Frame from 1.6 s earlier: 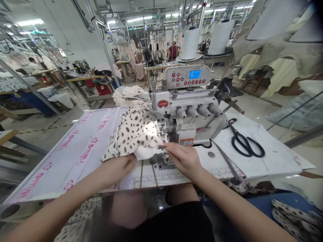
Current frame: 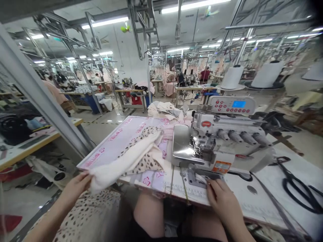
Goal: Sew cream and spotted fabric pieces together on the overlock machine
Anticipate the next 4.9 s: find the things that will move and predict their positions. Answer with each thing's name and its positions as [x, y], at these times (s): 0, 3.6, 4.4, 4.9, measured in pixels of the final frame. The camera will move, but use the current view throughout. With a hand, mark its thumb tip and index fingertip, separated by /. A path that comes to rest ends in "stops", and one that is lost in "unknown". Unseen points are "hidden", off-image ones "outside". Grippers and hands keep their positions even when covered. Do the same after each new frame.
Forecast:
spotted fabric piece with cream panel: hidden [202, 238] [208, 222] [159, 210]
right hand: [207, 185]/[206, 182] [225, 162]/[215, 169] [199, 168]/[216, 190] outside

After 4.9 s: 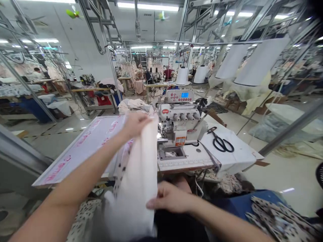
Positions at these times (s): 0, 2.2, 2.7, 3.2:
spotted fabric piece with cream panel: [135, 182] [168, 191] stops
plain cream fabric piece: hidden outside outside [220, 208]
right hand: [149, 213]/[147, 213] outside outside outside/[200, 236]

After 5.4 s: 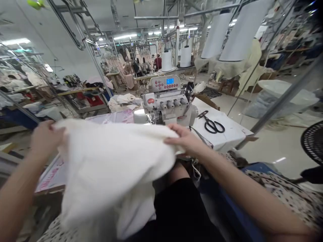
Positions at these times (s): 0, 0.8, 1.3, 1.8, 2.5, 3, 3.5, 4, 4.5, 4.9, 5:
spotted fabric piece with cream panel: [137, 210] [137, 210] [137, 210] [137, 210] [137, 210] [137, 210] [137, 210] [104, 136] [99, 137] [155, 155] [155, 154]
plain cream fabric piece: [111, 165] [122, 168] [130, 162] [132, 163] [137, 160] [138, 157] [142, 157] [141, 157] [141, 156] [136, 158] [137, 157]
right hand: [167, 143]/[165, 133] [135, 176]/[132, 174] [152, 157]/[150, 157] [150, 167]/[148, 173] [157, 159]/[155, 166] [158, 159]/[161, 166] [162, 163]/[168, 170] [160, 154]/[168, 160] [161, 158]/[169, 164] [156, 141]/[164, 146] [154, 138]/[161, 143]

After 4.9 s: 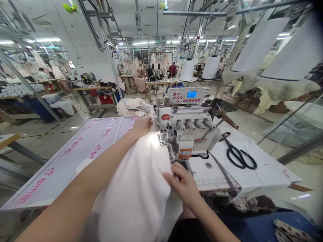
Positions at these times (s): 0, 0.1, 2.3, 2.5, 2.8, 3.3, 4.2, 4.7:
spotted fabric piece with cream panel: [169, 215] [170, 214] [121, 194] [122, 194] [123, 195] [126, 196] [123, 193] [122, 191]
plain cream fabric piece: [137, 188] [138, 186] [136, 159] [136, 158] [138, 156] [139, 157] [142, 158] [142, 160]
right hand: [167, 172]/[177, 182] [164, 166]/[173, 176] outside/[138, 223] outside/[137, 224] outside/[139, 225] outside/[144, 231] [154, 241]/[152, 236] [156, 203]/[160, 179]

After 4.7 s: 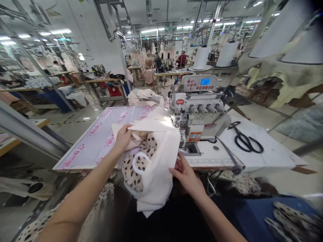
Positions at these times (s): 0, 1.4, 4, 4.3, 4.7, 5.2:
spotted fabric piece with cream panel: [140, 163] hidden hidden [177, 180] [165, 177] [155, 174]
plain cream fabric piece: [157, 138] [156, 156] [160, 151] [158, 150] [155, 141] [159, 137]
left hand: [132, 127]/[134, 126] [167, 201]/[175, 196] [150, 129]/[147, 130] [151, 123]/[147, 121] [150, 114]/[148, 112] [154, 130]/[153, 124]
right hand: [171, 168]/[173, 154] [175, 200]/[173, 204] [191, 168]/[183, 173] [188, 156]/[181, 161] [185, 144]/[178, 145] [179, 147]/[182, 137]

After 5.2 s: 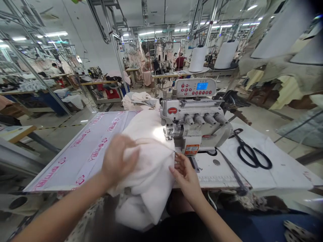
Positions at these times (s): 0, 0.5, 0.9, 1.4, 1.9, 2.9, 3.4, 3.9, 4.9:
spotted fabric piece with cream panel: [137, 210] [141, 197] [148, 216] [151, 210] [148, 211] [146, 205] [147, 187] [127, 178] [134, 194]
plain cream fabric piece: [146, 155] [146, 149] [144, 155] [149, 151] [147, 151] [144, 148] [148, 149] [139, 145] [144, 160]
left hand: [138, 147]/[137, 141] [125, 165]/[127, 171] [144, 200]/[141, 204] [167, 157]/[172, 149] [169, 163]/[173, 156] [169, 158]/[171, 154] [127, 153]/[136, 150] [133, 188]/[128, 180] [169, 217]/[175, 205]
right hand: [171, 167]/[175, 152] [156, 181]/[155, 174] [170, 177]/[171, 164] [176, 174]/[173, 167] [169, 179]/[170, 186] [173, 164]/[172, 169] [162, 188]/[157, 179] [141, 171]/[137, 164] [168, 197]/[159, 192]

